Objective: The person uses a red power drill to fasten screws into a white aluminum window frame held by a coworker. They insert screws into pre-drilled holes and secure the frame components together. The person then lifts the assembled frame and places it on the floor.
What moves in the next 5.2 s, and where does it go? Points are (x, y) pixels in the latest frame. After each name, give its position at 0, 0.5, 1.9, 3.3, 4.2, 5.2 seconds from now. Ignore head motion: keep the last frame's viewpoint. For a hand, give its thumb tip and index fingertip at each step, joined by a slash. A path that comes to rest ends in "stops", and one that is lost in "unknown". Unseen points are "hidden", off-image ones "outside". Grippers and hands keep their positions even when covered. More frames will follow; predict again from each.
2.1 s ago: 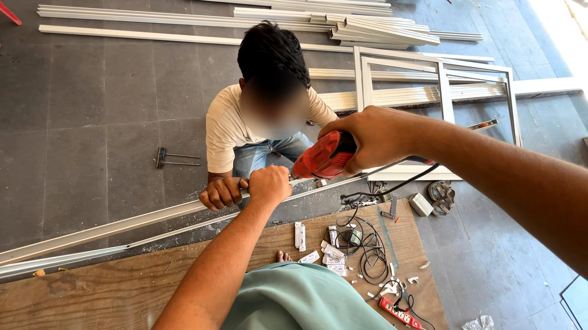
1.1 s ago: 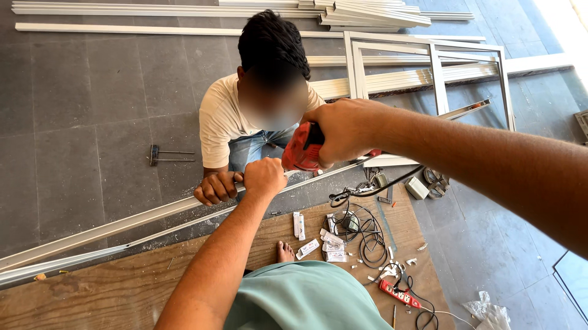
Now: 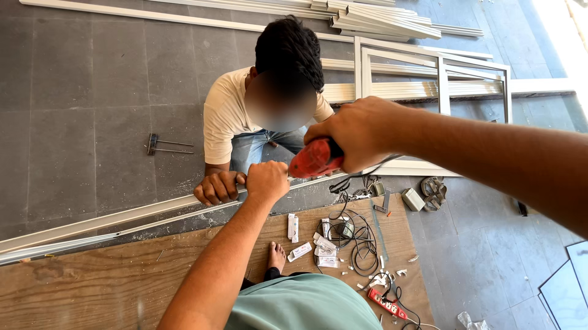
red power drill: (318, 158) (323, 156) (349, 156) (362, 158) (360, 150) (363, 152)
white aluminum window frame: (294, 180) (294, 178) (312, 175) (297, 190) (294, 182) (297, 184)
left hand: (283, 178)/(280, 178) (281, 177)/(279, 178) (294, 178)/(295, 182) (308, 181)/(306, 172) (306, 181)/(302, 173) (312, 183)/(308, 172)
right hand: (353, 168)/(312, 147) (361, 162)/(308, 147) (383, 161)/(329, 148) (397, 165)/(339, 147) (391, 171)/(345, 136) (386, 175)/(355, 136)

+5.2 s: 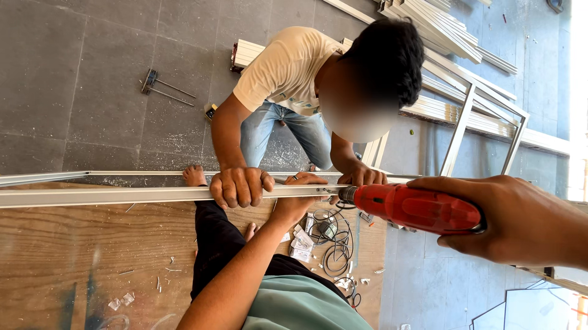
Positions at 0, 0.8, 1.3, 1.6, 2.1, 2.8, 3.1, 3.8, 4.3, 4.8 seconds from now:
red power drill: (418, 208) (435, 194) (437, 184) (428, 216) (441, 255) (429, 234) (453, 249) (324, 273) (311, 256) (289, 264)
white aluminum window frame: (308, 191) (308, 191) (309, 188) (313, 197) (324, 209) (316, 202) (292, 194) (330, 199) stops
left hand: (328, 198)/(326, 184) (329, 197)/(327, 184) (330, 194)/(327, 182) (332, 200)/(333, 190) (337, 208)/(343, 201) (334, 204)/(336, 195) (293, 196)/(281, 184) (226, 295)/(216, 281) outside outside
right hand: (441, 247)/(411, 183) (449, 216)/(442, 184) (445, 216)/(431, 172) (449, 251)/(415, 189) (462, 264)/(417, 213) (461, 253)/(407, 202) (486, 312)/(474, 241) (348, 302)/(357, 293) (333, 309)/(342, 310) (318, 313)/(321, 317)

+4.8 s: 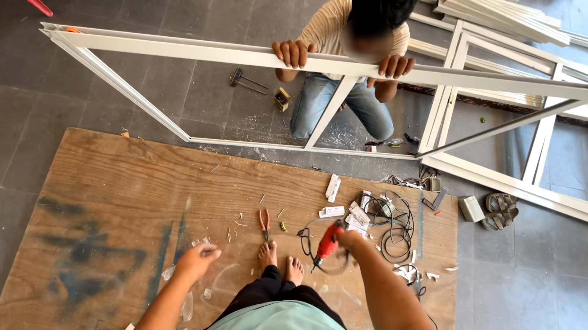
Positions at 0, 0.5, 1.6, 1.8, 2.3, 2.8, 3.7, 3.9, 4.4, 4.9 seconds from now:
red power drill: (329, 241) (330, 250) (314, 202) stops
white aluminum window frame: (334, 103) (334, 103) (320, 95) (324, 103) (329, 126) (246, 75) (138, 58) (175, 60) (234, 92) (260, 92)
left hand: (221, 252)/(217, 247) (236, 231)/(231, 226) (222, 90)/(220, 82) (225, 90)/(224, 85) (221, 103)/(224, 101) (78, 41)/(90, 36) outside (13, 20)/(18, 14) (140, 61)/(140, 50) (133, 60)/(151, 46)
right hand: (336, 242)/(339, 247) (335, 258)/(334, 261) (361, 117)/(346, 120) (375, 96)/(354, 96) (398, 118)/(374, 115) (333, 51)/(303, 52) outside/(106, 5) (185, 19)/(194, 32) (235, 62)/(259, 79) (215, 63)/(224, 77)

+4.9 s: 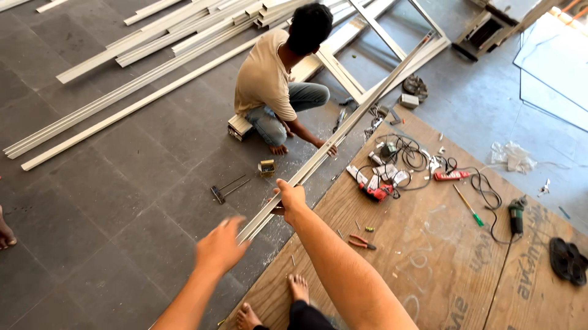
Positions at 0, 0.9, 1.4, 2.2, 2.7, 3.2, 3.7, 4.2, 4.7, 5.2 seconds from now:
white aluminum window frame: (312, 165) (323, 141) (328, 140) (327, 136) (328, 136) (333, 131) (334, 132) (334, 130) (330, 133) (325, 135)
left hand: (248, 243)/(241, 220) (191, 264)/(176, 270) (191, 260)/(175, 269) (192, 257)/(175, 269) (198, 252)/(181, 264) (189, 248)/(180, 262) (179, 247)/(169, 258) (171, 250)/(164, 258) (149, 267)/(154, 259) (148, 268)/(150, 258)
right hand: (279, 179)/(287, 182) (280, 157)/(286, 165) (283, 154)/(287, 164) (283, 153)/(287, 165) (286, 154)/(304, 163) (283, 167)/(290, 144) stops

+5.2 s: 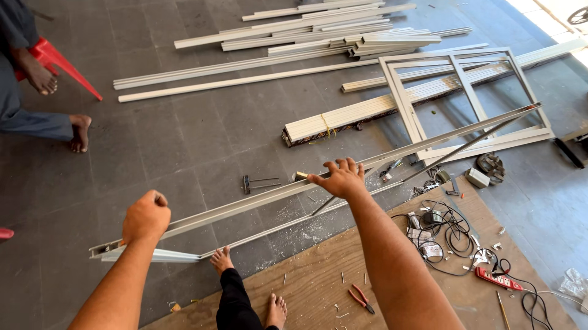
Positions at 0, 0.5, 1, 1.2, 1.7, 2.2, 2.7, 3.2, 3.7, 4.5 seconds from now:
white aluminum window frame: (363, 167) (339, 176) (365, 167) (364, 164) (367, 163) (369, 162) (370, 161) (347, 192) (332, 208) (298, 202)
left hand: (160, 211)/(165, 204) (170, 201)/(167, 189) (168, 199)/(172, 187) (170, 199)/(177, 193) (171, 203)/(159, 181) (191, 195)/(172, 162) (181, 191)/(161, 166) (188, 197)/(183, 192) (166, 264)/(161, 251) (162, 265)/(155, 255)
right hand: (309, 176)/(326, 162) (312, 177)/(330, 163) (313, 175)/(329, 161) (312, 174)/(329, 160) (309, 174)/(325, 160) (315, 172)/(331, 158) (316, 171)/(332, 157) (261, 221)/(268, 210) (173, 262)/(179, 245) (162, 255)/(170, 248)

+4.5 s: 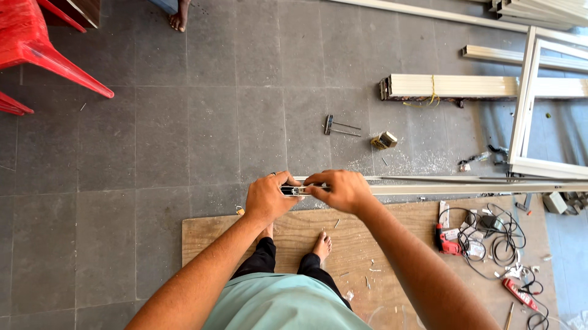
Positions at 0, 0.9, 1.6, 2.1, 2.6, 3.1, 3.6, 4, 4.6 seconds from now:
white aluminum window frame: (496, 188) (495, 190) (498, 175) (489, 154) (409, 162) (388, 169) (394, 162) (397, 158) (401, 158)
left hand: (302, 198)/(295, 186) (296, 204)/(296, 185) (292, 198)/(293, 179) (272, 173)/(274, 156) (176, 161)/(181, 133) (379, 177)/(375, 162) (385, 167)/(376, 162) (380, 156)/(376, 153) (381, 160)/(377, 153)
right hand: (311, 191)/(310, 183) (321, 198)/(310, 183) (323, 196)/(312, 178) (346, 166)/(349, 152) (409, 166)/(412, 157) (392, 176)/(396, 165) (404, 168)/(407, 159) (401, 165)/(405, 152) (404, 170)/(407, 157)

